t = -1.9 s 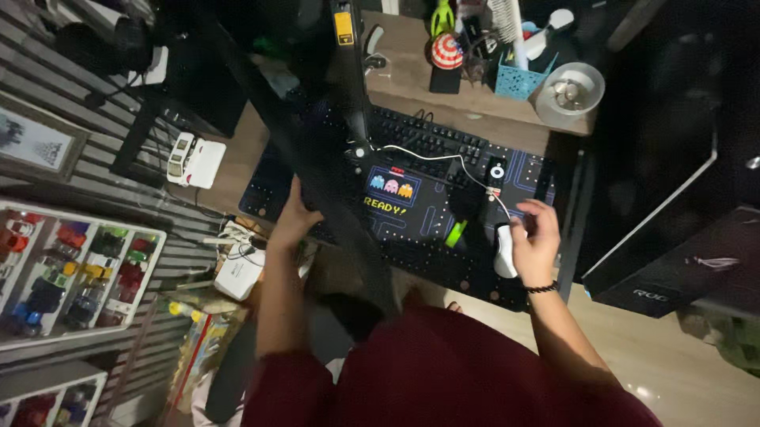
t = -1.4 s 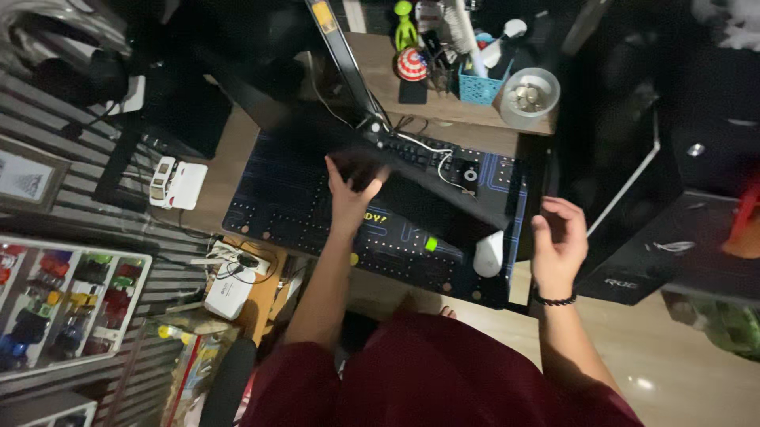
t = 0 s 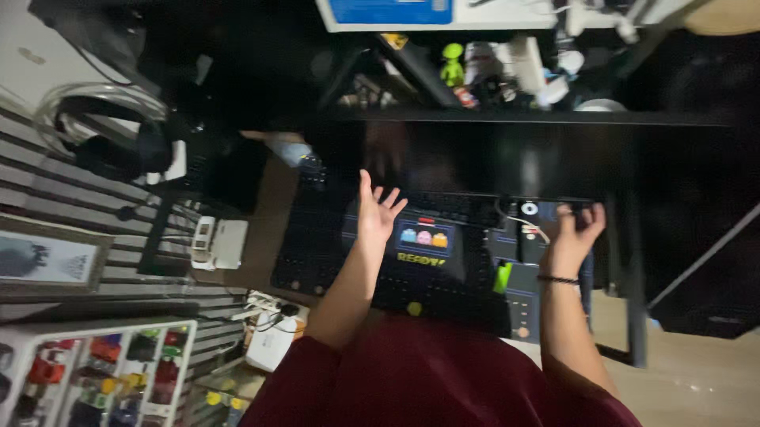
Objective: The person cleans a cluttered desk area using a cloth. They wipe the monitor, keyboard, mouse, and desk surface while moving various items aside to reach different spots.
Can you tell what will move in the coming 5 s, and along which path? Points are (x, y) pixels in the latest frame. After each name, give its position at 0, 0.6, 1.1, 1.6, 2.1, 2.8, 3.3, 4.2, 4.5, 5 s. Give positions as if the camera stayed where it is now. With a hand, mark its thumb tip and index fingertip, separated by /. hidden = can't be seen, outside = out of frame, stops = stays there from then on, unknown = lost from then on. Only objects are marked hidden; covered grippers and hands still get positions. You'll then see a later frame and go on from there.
wide black monitor on arm: (505, 154) (482, 148) (503, 143) (484, 141) stops
light blue cloth: (289, 148) (289, 148) (289, 148) (289, 148) (291, 158) (361, 205) (735, 185) (368, 114) (360, 136) (346, 222)
left hand: (363, 173)/(370, 176) (354, 149)/(367, 163) (354, 137)/(365, 157) (360, 192)/(358, 190) (273, 147)/(274, 139) (304, 219)/(309, 192) (288, 171)/(283, 158) (264, 181)/(258, 171) (240, 186)/(233, 175) (251, 188)/(247, 174)
right hand: (564, 206)/(597, 199) (554, 166)/(582, 178) (551, 166)/(583, 176) (457, 216)/(459, 207) (369, 211)/(365, 200) (329, 193)/(326, 193) (642, 152)/(676, 139) (270, 122)/(275, 100) (310, 171)/(313, 151) (336, 213)/(337, 209)

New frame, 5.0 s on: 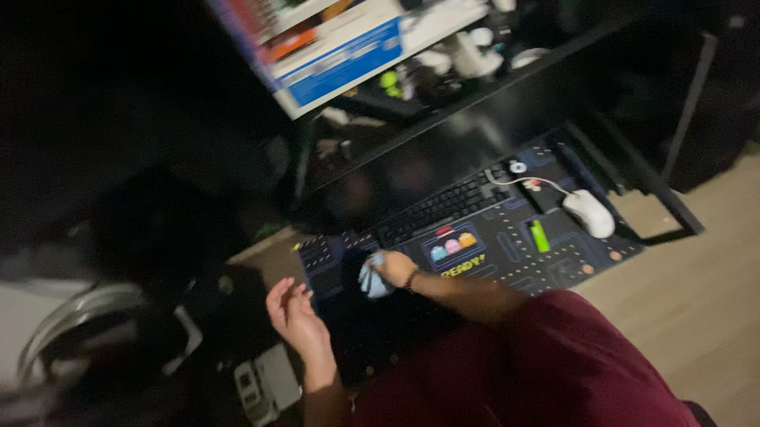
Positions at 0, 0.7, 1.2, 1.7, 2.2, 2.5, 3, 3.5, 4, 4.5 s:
light blue cloth: (374, 276) (533, 156) (659, 68) outside outside outside (698, 136) (708, 147) (753, 38) (722, 56)
left hand: (295, 292)/(284, 281) (414, 211)/(412, 197) (450, 202)/(444, 192) (520, 171)/(520, 162) (636, 121)/(645, 116) (682, 103)/(692, 100) (745, 56)/outside (721, 67)/outside (722, 66)/outside (713, 66)/outside
right hand: (373, 268)/(370, 265) (572, 144)/(559, 132) (754, 48)/(714, 39) outside outside outside (712, 153)/(735, 131) (715, 150)/(736, 143) outside (755, 75)/outside

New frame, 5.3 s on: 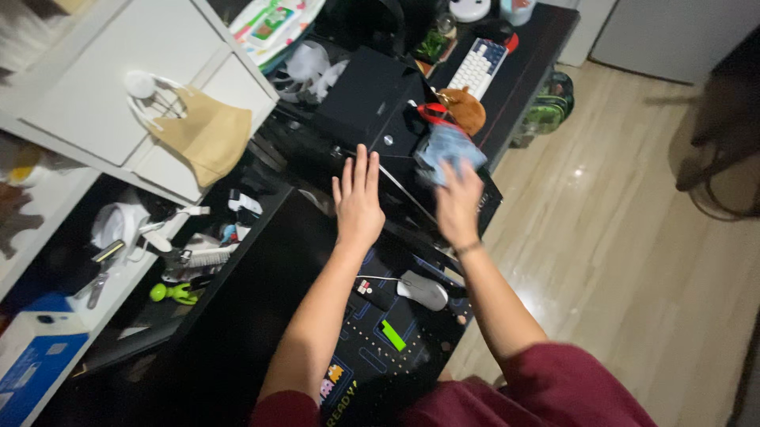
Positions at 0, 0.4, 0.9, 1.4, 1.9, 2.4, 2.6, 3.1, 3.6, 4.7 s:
light blue cloth: (449, 153) (485, 190) (508, 235) (363, 323) (373, 388) (367, 404) stops
black keyboard: (312, 331) (312, 331) (312, 331) (312, 331) (312, 331) (322, 364) (323, 367) (327, 363) (316, 365) (316, 365)
small black box with white circle: (370, 292) (370, 292) (370, 292) (370, 292) (370, 292) (370, 292) (370, 292) (358, 282) (332, 404) outside
left hand: (367, 201)/(373, 154) (365, 201)/(369, 155) (375, 238)/(378, 205) (345, 338)/(328, 315) (323, 422)/(312, 416) outside outside outside (320, 422)/(311, 418) outside
right hand: (447, 195)/(455, 170) (472, 199)/(484, 190) (516, 229)/(506, 213) (368, 303)/(354, 310) (360, 370)/(351, 356) (342, 335)/(339, 322) (344, 336)/(342, 326) (367, 314)/(364, 295) (341, 385)/(342, 354) outside

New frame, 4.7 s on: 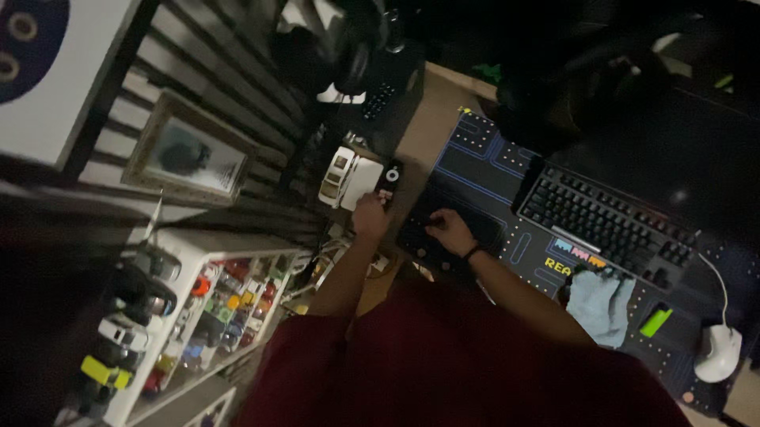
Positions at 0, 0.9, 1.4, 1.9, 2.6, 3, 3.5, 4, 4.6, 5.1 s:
light blue cloth: (598, 305) (590, 327) (559, 304) (564, 334) (564, 334) (564, 334) (564, 334) (572, 328) (648, 398) outside
small black box with white circle: (388, 184) (408, 192) (408, 192) (408, 192) (408, 192) (408, 192) (408, 192) (408, 192) (408, 192) hidden
green lighter: (655, 320) (655, 320) (677, 351) (667, 330) (517, 205) (534, 199) (536, 199) (538, 198) hidden hidden
white wired mouse: (717, 352) (717, 352) (717, 352) (717, 352) (717, 352) (708, 389) (706, 321) stops
left hand: (396, 213)/(373, 202) (511, 254)/(518, 250) (579, 309)/(589, 296) (636, 311)/(640, 307) (523, 202)/(524, 197) (536, 217)/(542, 202) (539, 216)/(548, 203) (550, 222)/(560, 207) outside/(741, 417) outside
right hand: (429, 229)/(434, 218) (569, 319)/(606, 312) (639, 347)/(665, 350) (662, 345)/(683, 342) (623, 323)/(632, 307) (701, 397)/(743, 402) (693, 332)/(744, 341) (588, 346)/(612, 330) outside outside

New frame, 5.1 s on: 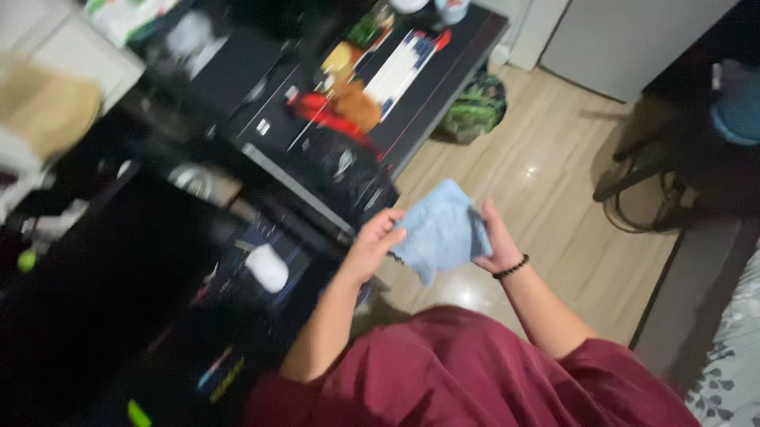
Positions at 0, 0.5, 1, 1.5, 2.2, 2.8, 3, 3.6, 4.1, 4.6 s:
light blue cloth: (441, 230) (485, 170) (452, 83) outside outside outside outside outside outside outside
left hand: (405, 232)/(410, 220) (495, 132)/(490, 125) outside outside outside outside outside outside (385, 8)/(388, 23) outside
right hand: (477, 205)/(442, 203) (502, 152)/(497, 141) (464, 33)/(453, 23) outside outside outside outside outside outside outside

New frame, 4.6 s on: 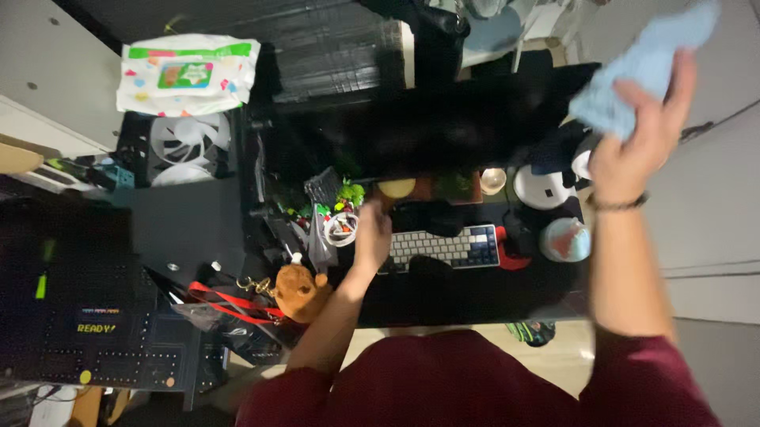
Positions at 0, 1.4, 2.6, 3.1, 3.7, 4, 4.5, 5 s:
light blue cloth: (641, 69) (363, 98) (479, 194) (426, 280) (491, 302) (557, 332) (469, 303) (357, 181)
black headphones: (418, 235) (420, 239) (420, 239) (410, 243) (449, 268) (467, 273) (345, 223) (306, 80)
left hand: (381, 216)/(374, 205) (309, 154)/(303, 137) (384, 234)/(373, 218) (395, 270)/(385, 264) (452, 288)/(456, 273) (427, 260)/(402, 205) (346, 152)/(317, 122) (319, 67)/(287, 48)
right hand: (610, 124)/(609, 93) (343, 117)/(320, 92) (492, 188)/(493, 184) (400, 258)/(400, 256) (470, 278)/(460, 262) (547, 292)/(526, 274) (474, 261)/(454, 229) (344, 133)/(333, 102)

